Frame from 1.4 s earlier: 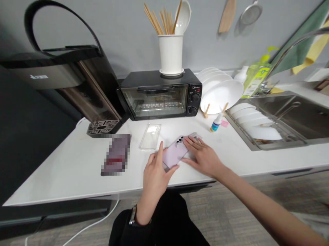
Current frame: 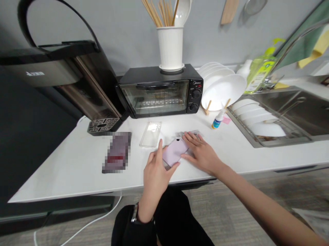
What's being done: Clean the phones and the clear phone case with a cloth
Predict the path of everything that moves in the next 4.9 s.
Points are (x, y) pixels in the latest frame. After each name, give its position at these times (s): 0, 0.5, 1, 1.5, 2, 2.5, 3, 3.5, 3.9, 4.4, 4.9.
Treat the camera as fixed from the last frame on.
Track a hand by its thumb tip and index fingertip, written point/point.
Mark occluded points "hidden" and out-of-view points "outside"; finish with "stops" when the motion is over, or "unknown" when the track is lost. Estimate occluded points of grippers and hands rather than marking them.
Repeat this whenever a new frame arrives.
small grey cleaning cloth: (191, 137) (172, 146) (171, 152) (178, 153) (186, 145) (191, 136) (179, 140) (170, 149) (168, 151) (169, 156) (184, 151)
right hand: (179, 162)/(180, 141) (171, 178)/(171, 148) (170, 183)/(168, 153) (179, 172)/(173, 153) (180, 167)/(174, 148) (182, 159)/(181, 140) (173, 171)/(171, 145) (170, 182)/(167, 150) (166, 182)/(165, 151) (170, 192)/(166, 158) (175, 180)/(172, 153)

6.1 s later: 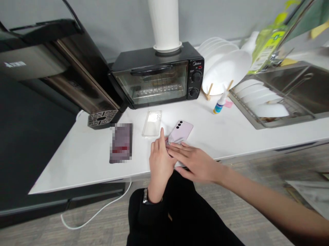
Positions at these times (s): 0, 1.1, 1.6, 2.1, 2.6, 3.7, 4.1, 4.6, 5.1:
small grey cleaning cloth: (175, 145) (171, 127) (169, 133) (170, 139) (180, 141) (180, 125) (186, 124) (173, 145) (171, 132)
right hand: (178, 160)/(169, 144) (170, 153)/(169, 132) (166, 162)/(166, 136) (168, 165)/(165, 142) (173, 168)/(170, 141) (174, 149)/(170, 127) (178, 146)/(173, 127) (180, 162)/(176, 147) (175, 162)/(170, 141)

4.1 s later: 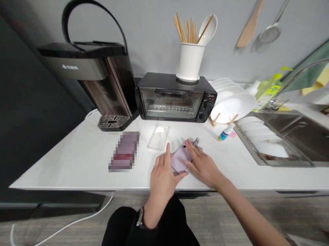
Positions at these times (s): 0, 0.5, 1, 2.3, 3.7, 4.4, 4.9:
small grey cleaning cloth: (194, 145) (178, 164) (178, 150) (189, 144) (179, 159) (188, 143) (178, 157)
right hand: (183, 166)/(181, 145) (182, 185)/(180, 167) (177, 183)/(175, 159) (185, 165)/(181, 150) (179, 184)/(175, 162) (182, 169)/(180, 153) (179, 180)/(175, 161)

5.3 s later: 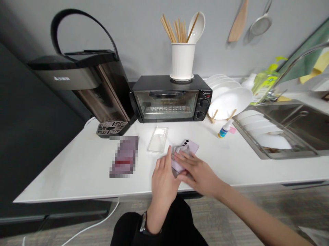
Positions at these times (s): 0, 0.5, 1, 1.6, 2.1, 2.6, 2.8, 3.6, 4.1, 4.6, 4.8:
small grey cleaning cloth: (180, 152) (182, 159) (213, 145) (200, 150) (179, 158) (182, 166) (192, 147) (196, 147) (188, 147) (182, 155) (192, 157)
left hand: (181, 169)/(170, 145) (180, 169)/(169, 146) (176, 164)/(171, 152) (186, 172)/(188, 159) (180, 174)/(172, 146) (182, 174)/(172, 145) (184, 173)/(173, 145) (184, 173)/(171, 145) stops
right hand: (181, 176)/(177, 156) (187, 173)/(179, 160) (217, 146)/(214, 145) (209, 153)/(200, 149) (183, 179)/(176, 166) (185, 182)/(177, 168) (189, 166)/(184, 154) (189, 169)/(185, 154) (182, 170)/(181, 151) (179, 183)/(180, 156) (186, 180)/(183, 157)

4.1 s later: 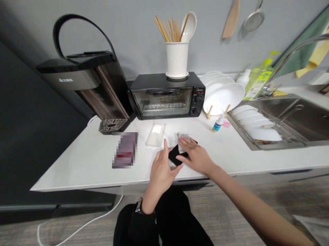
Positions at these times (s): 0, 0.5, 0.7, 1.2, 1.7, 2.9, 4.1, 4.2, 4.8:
small grey cleaning cloth: (183, 141) (177, 148) (186, 149) (192, 138) (174, 154) (187, 138) (208, 137) (197, 139) (190, 141)
right hand: (177, 161)/(177, 145) (174, 172)/(176, 149) (181, 169)/(179, 150) (183, 158)/(181, 144) (179, 175)/(174, 154) (186, 164)/(183, 141) (210, 138)/(209, 135) (205, 146)/(199, 138) (188, 163)/(182, 146)

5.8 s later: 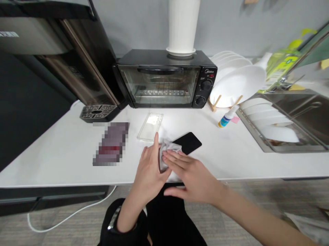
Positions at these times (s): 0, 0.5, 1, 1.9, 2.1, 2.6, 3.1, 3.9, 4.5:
small grey cleaning cloth: (169, 153) (171, 155) (185, 136) (190, 138) (205, 138) (211, 139) (192, 134) (198, 133) (177, 146)
left hand: (171, 163)/(158, 132) (172, 164)/(159, 133) (173, 164)/(163, 134) (172, 163)/(161, 134) (173, 161)/(164, 137) (175, 163)/(172, 145) (175, 163)/(169, 142) (173, 161)/(170, 155) (171, 165)/(172, 162)
right hand: (172, 186)/(169, 152) (171, 186)/(167, 157) (178, 164)/(172, 146) (190, 169)/(183, 147) (210, 145)/(202, 138) (219, 138)/(213, 133) (202, 138)/(193, 131) (189, 147)/(182, 132) (168, 183)/(165, 151)

